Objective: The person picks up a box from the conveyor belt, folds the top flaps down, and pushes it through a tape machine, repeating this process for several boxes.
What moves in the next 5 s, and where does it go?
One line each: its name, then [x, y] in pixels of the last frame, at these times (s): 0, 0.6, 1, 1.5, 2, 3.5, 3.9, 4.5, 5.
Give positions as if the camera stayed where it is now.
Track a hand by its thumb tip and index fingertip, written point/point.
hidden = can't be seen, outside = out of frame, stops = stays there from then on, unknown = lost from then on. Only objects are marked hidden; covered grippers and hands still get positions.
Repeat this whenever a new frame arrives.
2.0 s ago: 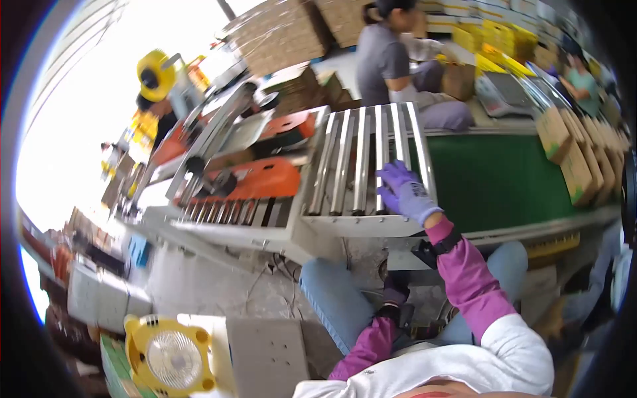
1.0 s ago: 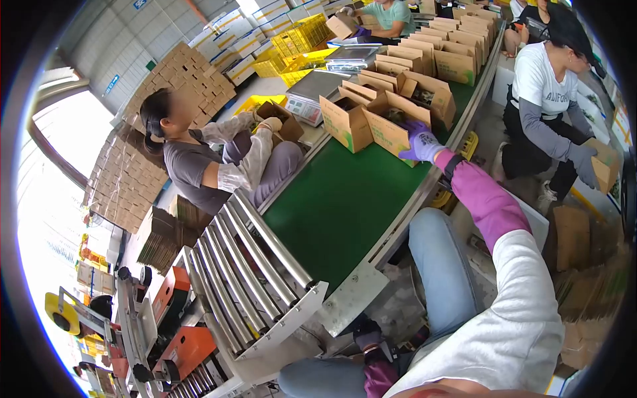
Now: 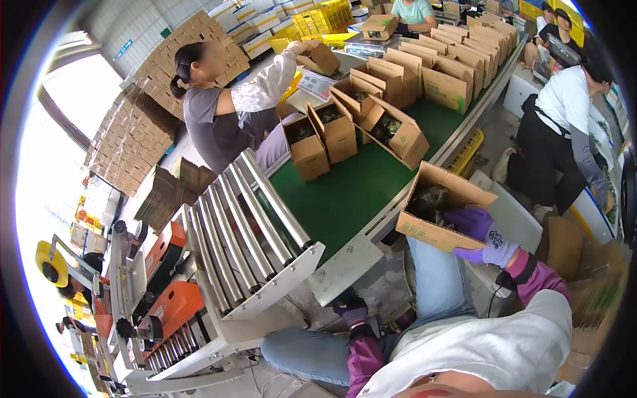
brown cardboard box with green print: [445, 209] [395, 229] [189, 297] [186, 307] [160, 301] [140, 325] hidden hidden hidden
brown cardboard box with green print: [395, 133] [395, 133] [395, 133] [395, 133] [395, 133] [260, 200] [246, 244] [227, 256] [193, 245]
left hand: [332, 301]/[339, 292] [350, 252]/[361, 241] [191, 241]/[191, 242] [188, 244]/[193, 240] [254, 220]/[223, 192] [301, 261]/[310, 242] [193, 242]/[191, 253] [183, 247]/[189, 247] [236, 234]/[202, 207]
right hand: [456, 253]/[449, 231] [440, 243]/[422, 237] [240, 227]/[223, 205] [240, 196]/[230, 185] [301, 168]/[298, 146] [306, 250]/[300, 216] [235, 241]/[220, 218] [239, 209]/[233, 195] [283, 170]/[278, 155]

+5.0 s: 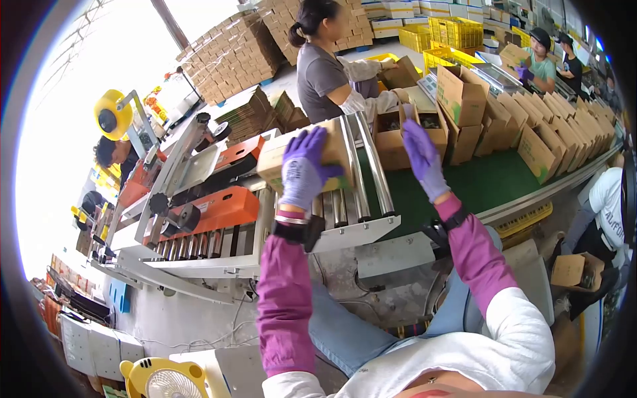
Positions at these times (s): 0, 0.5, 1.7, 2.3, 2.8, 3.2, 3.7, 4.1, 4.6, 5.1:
brown cardboard box with green print: [304, 157] [216, 176] hidden hidden hidden hidden hidden hidden hidden hidden
brown cardboard box with green print: [392, 139] [398, 131] [345, 183] [346, 183] [286, 164] [236, 171] [236, 171] hidden hidden hidden
brown cardboard box with green print: [432, 127] [432, 127] [432, 127] [432, 127] [432, 127] [424, 133] [447, 174] [338, 170] [346, 174] [332, 166]
left hand: [336, 172]/[321, 133] [332, 231]/[332, 207] [309, 158]/[298, 165] [294, 166]/[297, 155] [327, 171]/[315, 134] [313, 189]/[302, 163] [412, 255]/[429, 224] [309, 160]/[287, 160] [303, 155]/[298, 147] [378, 174]/[361, 125]
right hand: [405, 142]/[406, 128] [386, 144]/[386, 126] [365, 175]/[350, 146] [372, 151]/[362, 142] [411, 138]/[426, 115] [412, 147]/[426, 141] [439, 204]/[448, 184] [361, 173]/[347, 146] [370, 139]/[370, 119] [381, 130]/[370, 118]

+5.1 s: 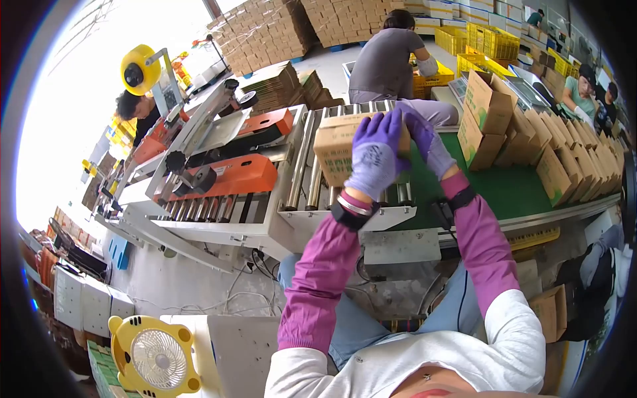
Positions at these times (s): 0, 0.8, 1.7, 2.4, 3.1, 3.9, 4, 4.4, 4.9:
brown cardboard box with green print: [358, 147] [254, 131] hidden hidden hidden hidden hidden hidden hidden
brown cardboard box with green print: [490, 101] [484, 105] [351, 144] [357, 149] [269, 134] hidden hidden hidden hidden
brown cardboard box with green print: [480, 145] [480, 145] [480, 145] [480, 145] [463, 157] [371, 153] [370, 146] [364, 161] [352, 149]
left hand: [402, 162]/[393, 111] [459, 126]/[463, 148] [320, 108]/[295, 98] [365, 139]/[351, 117] [401, 186]/[406, 179] [347, 131]/[329, 127] [341, 124]/[319, 113] [316, 126]/[320, 124] [395, 167]/[385, 118]
right hand: [411, 121]/[402, 107] [473, 111]/[481, 107] [370, 122]/[377, 80] [386, 120]/[379, 113] [450, 162]/[462, 158] [392, 145]/[381, 117] [384, 120]/[393, 80] [391, 129]/[392, 122] [394, 122]/[389, 109]

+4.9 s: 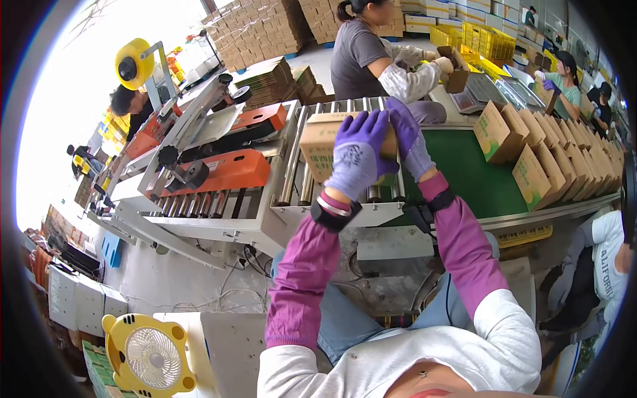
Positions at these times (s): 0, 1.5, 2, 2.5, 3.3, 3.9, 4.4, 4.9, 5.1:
brown cardboard box with green print: [535, 177] [469, 160] [431, 137] [381, 116] [373, 138] [375, 137] [271, 128] [247, 121] [247, 121]
left hand: [389, 163]/[380, 113] [445, 205]/[459, 203] [409, 215]/[419, 201] [333, 171]/[329, 158] [329, 105]/[328, 114] [371, 127]/[360, 110] [293, 129]/[284, 110] [390, 171]/[386, 166] [389, 171]/[385, 165]
right hand: [388, 118]/[384, 105] [461, 176]/[471, 177] [416, 191]/[421, 175] [389, 130]/[390, 128] [395, 110]/[388, 102] [395, 114]/[390, 101] [369, 175]/[363, 158] [501, 141]/[516, 134] [488, 145]/[498, 135]

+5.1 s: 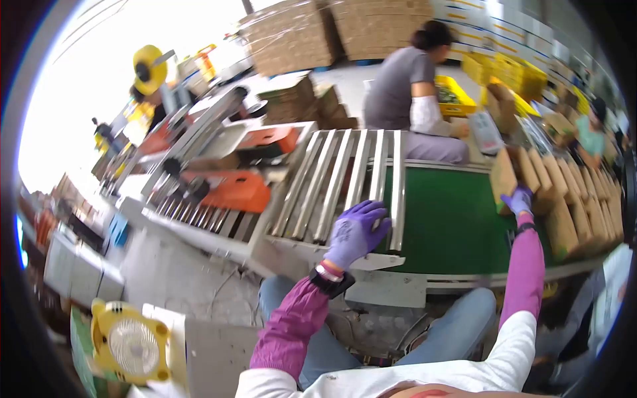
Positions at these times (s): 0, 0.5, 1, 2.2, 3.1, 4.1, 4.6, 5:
brown cardboard box with green print: [510, 180] [463, 251] [356, 197] [358, 216] [257, 161] hidden hidden hidden
brown cardboard box with green print: [538, 179] [538, 179] [538, 179] [538, 179] [538, 179] [501, 235] [332, 216] [319, 213]
left hand: [387, 221]/[384, 214] [447, 285]/[462, 286] [348, 245]/[349, 232] [328, 181]/[323, 175] [372, 230]/[372, 214] [439, 302]/[444, 278] [357, 259]/[360, 245] [319, 158]/[307, 162]
right hand: [505, 193]/[517, 182] [462, 254]/[481, 249] [388, 220]/[393, 193] [400, 183]/[392, 176] [439, 215]/[433, 206] [486, 242]/[496, 239] [386, 239]/[385, 207] [368, 176]/[380, 135]

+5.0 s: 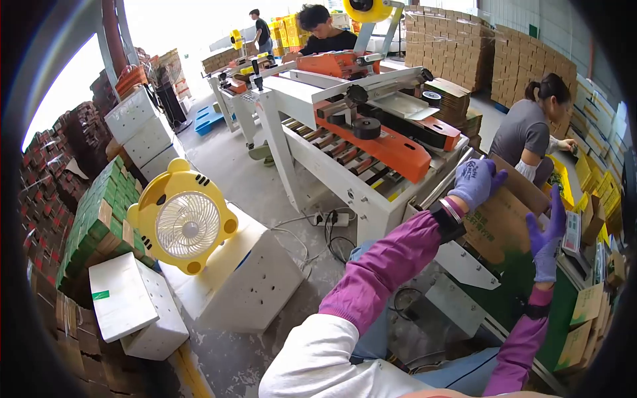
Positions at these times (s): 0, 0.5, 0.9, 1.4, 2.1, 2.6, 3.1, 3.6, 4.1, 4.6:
brown cardboard box with green print: [503, 214] [497, 222] [512, 219] [462, 147] [461, 140] hidden hidden hidden hidden hidden
brown cardboard box with green print: [575, 346] [575, 346] [575, 346] [575, 346] [576, 348] [557, 342] [523, 230] [498, 215] [491, 223] [476, 182]
left hand: [503, 176]/[488, 172] [488, 175]/[485, 177] [519, 254]/[534, 212] [459, 163]/[461, 137] [497, 247]/[498, 237] [518, 329]/[528, 314] [509, 270]/[507, 272] [505, 183]/[490, 156] [492, 178]/[491, 178] [498, 211]/[517, 178]
right hand: [531, 210]/[547, 188] [535, 218]/[532, 206] [532, 218]/[532, 207] [486, 245]/[492, 231] unknown

